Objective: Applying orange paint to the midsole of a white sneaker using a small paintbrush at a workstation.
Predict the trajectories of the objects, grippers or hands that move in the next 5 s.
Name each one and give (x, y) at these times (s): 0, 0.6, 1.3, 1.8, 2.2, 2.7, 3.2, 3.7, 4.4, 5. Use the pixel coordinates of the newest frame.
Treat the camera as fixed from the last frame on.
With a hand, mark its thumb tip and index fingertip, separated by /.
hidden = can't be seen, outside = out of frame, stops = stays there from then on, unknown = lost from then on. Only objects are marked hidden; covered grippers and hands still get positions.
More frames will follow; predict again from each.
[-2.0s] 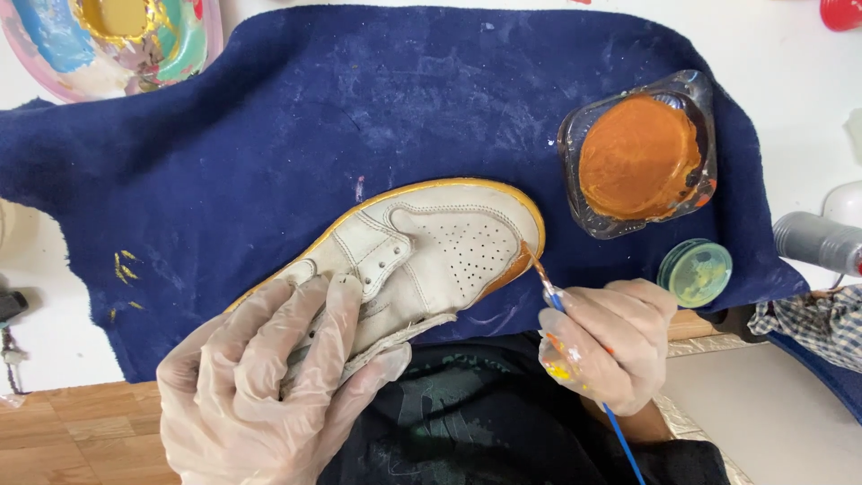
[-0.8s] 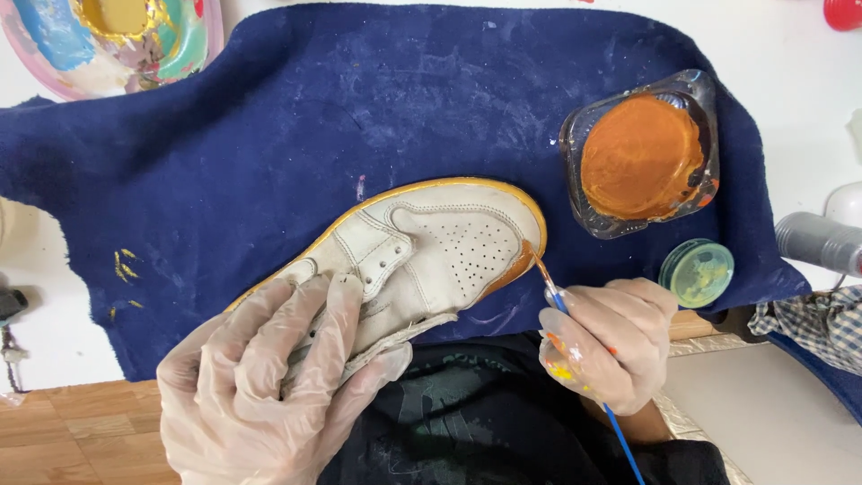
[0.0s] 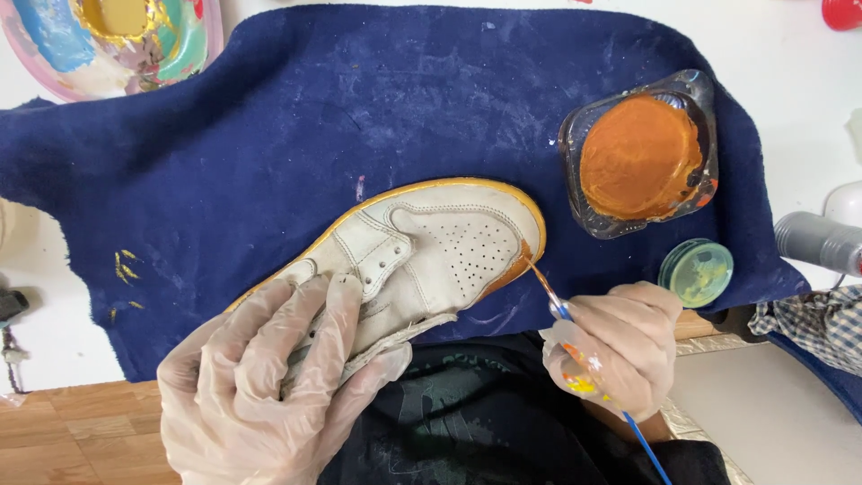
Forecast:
small blue paintbrush: (598, 368) (656, 308) (653, 362) (604, 369) (599, 371) (606, 370) (598, 368) (594, 374) (609, 375) (607, 376)
right hand: (576, 354)/(571, 333) (661, 265)/(641, 246) (638, 364)/(606, 332) (565, 342)/(571, 331) (563, 347)/(562, 330) (569, 343)/(573, 331) (573, 337)/(576, 334) (555, 347)/(555, 333) (568, 352)/(575, 343) (565, 346)/(565, 338)

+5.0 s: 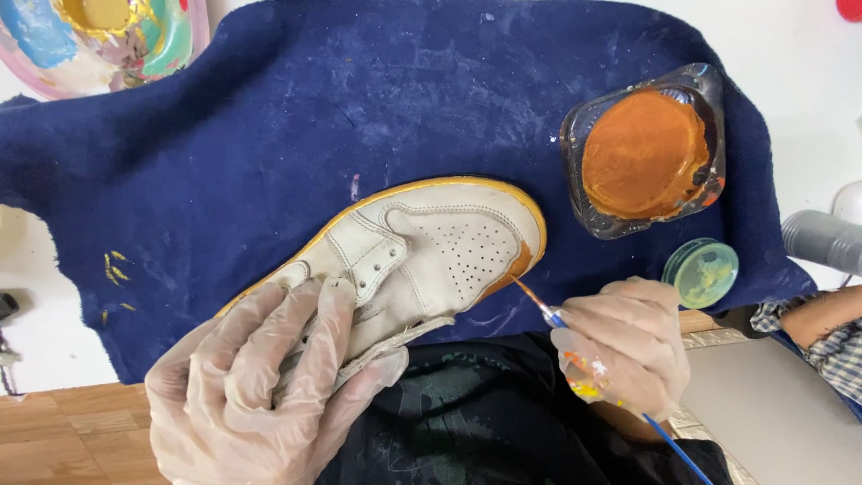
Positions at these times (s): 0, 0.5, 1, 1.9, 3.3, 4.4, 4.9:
white sneaker with orange trim: (364, 298) (365, 298) (365, 298) (365, 297) (363, 298) (327, 307) (327, 307)
small blue paintbrush: (612, 380) (602, 379) (614, 382) (610, 381) (626, 378) (734, 405) (723, 383)
right hand: (568, 349)/(569, 341) (563, 353)/(560, 337) (568, 362)/(575, 350) (559, 347)/(569, 337) (586, 350)/(588, 339) (743, 359)/(731, 399) (713, 334)/(729, 380)

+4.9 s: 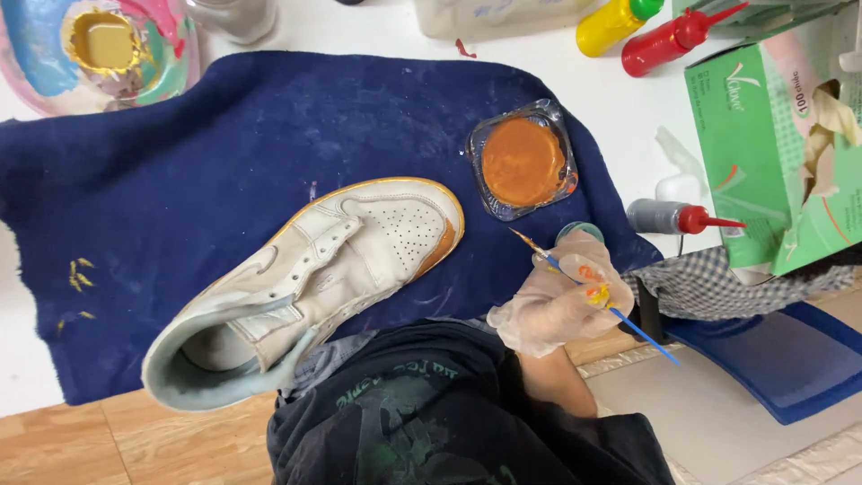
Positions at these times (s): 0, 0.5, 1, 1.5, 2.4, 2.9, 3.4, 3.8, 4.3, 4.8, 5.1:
white sneaker with orange trim: (304, 290) (304, 290) (328, 287) stops
small blue paintbrush: (597, 296) (585, 288) (579, 262) (586, 270) (517, 340) (520, 341) stops
right hand: (590, 274)/(593, 283) (591, 268)/(580, 271) (550, 217)/(559, 218) (570, 228)/(562, 225) (479, 312)/(475, 309) (481, 317)/(474, 309) (485, 313)/(478, 308) (488, 318)/(480, 309) (484, 313)/(480, 307) (483, 321)/(477, 309) (484, 324)/(476, 312)

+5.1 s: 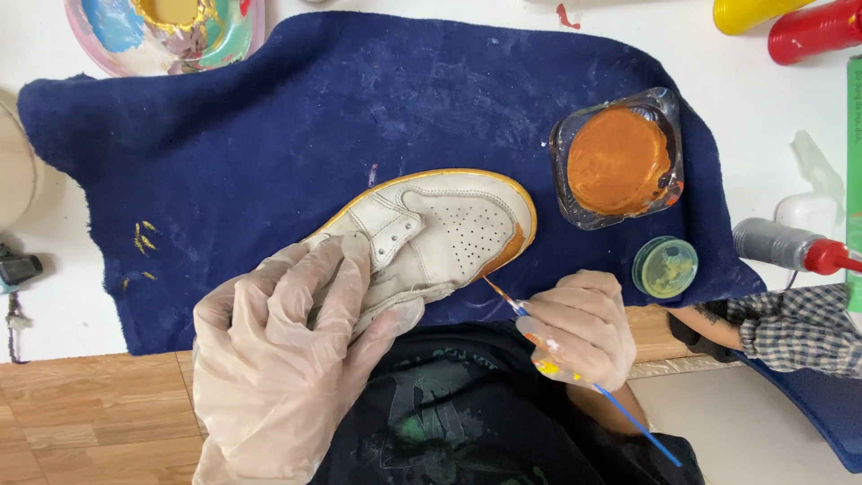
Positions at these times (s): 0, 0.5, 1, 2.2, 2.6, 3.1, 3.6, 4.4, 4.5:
white sneaker with orange trim: (377, 271) (377, 270) (375, 272) (374, 271) (365, 271) (370, 267) (379, 279) (294, 288) (286, 295)
small blue paintbrush: (582, 370) (583, 373) (585, 371) (680, 291) (684, 280) (730, 310) (690, 284) (612, 256) (610, 261)
left hand: (400, 304)/(357, 244) (395, 306)/(357, 244) (402, 307)/(356, 246) (409, 307)/(364, 250) (413, 322)/(364, 304) (374, 320)/(329, 310) (348, 313)/(312, 290) (280, 298)/(232, 280) (271, 300)/(247, 272)
right hand: (537, 340)/(529, 325) (532, 335)/(529, 326) (534, 335)/(533, 326) (656, 240)/(656, 227) (646, 236)/(642, 221) (693, 249)/(674, 239) (679, 285)/(659, 269) (584, 268)/(542, 282) (575, 273)/(538, 291)

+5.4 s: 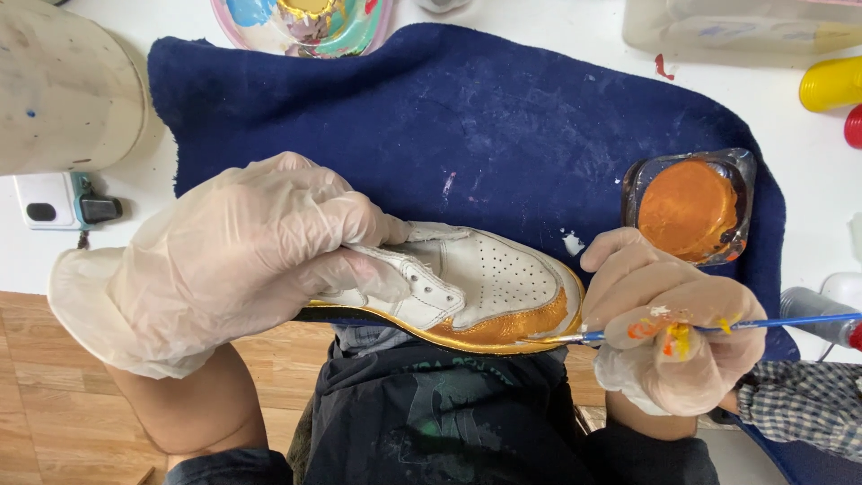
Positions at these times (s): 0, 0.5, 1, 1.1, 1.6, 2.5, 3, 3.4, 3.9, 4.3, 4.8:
small blue paintbrush: (694, 327) (691, 330) (691, 335) (692, 338) (702, 340) (706, 341) (699, 348) (704, 357) (704, 366) (695, 365) (685, 368)
right hand: (672, 334)/(648, 317) (671, 339)/(647, 321) (706, 348)/(648, 325) (691, 348)/(654, 326) (668, 351)/(681, 329) (667, 354)/(676, 327) (695, 358)/(658, 340) (675, 367)/(667, 352) (676, 376)/(657, 360) (657, 387)/(652, 362) (694, 387)/(618, 368)

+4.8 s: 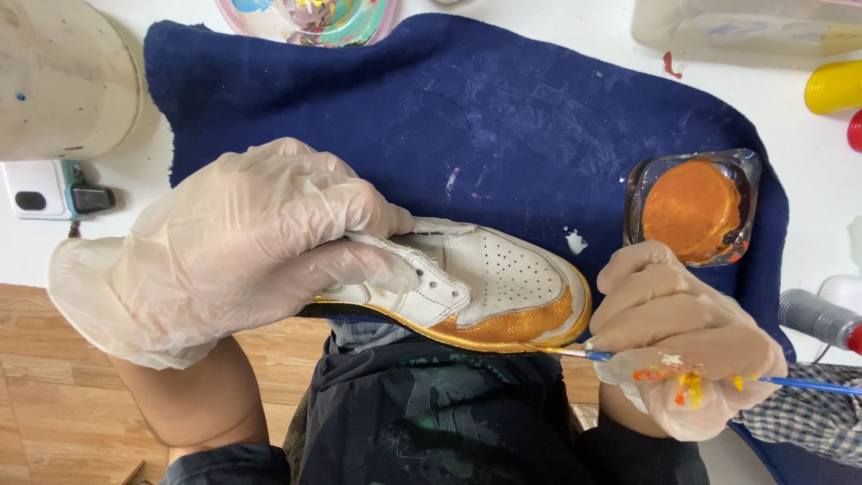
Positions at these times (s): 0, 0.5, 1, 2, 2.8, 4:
small blue paintbrush: (696, 368) (691, 369) (692, 368) (701, 369) (710, 361) (710, 348)
right hand: (707, 386)/(627, 368) (730, 393)/(615, 365) (657, 391)/(605, 370) (653, 381)/(620, 367) (683, 367)/(673, 357) (684, 358)/(692, 344)

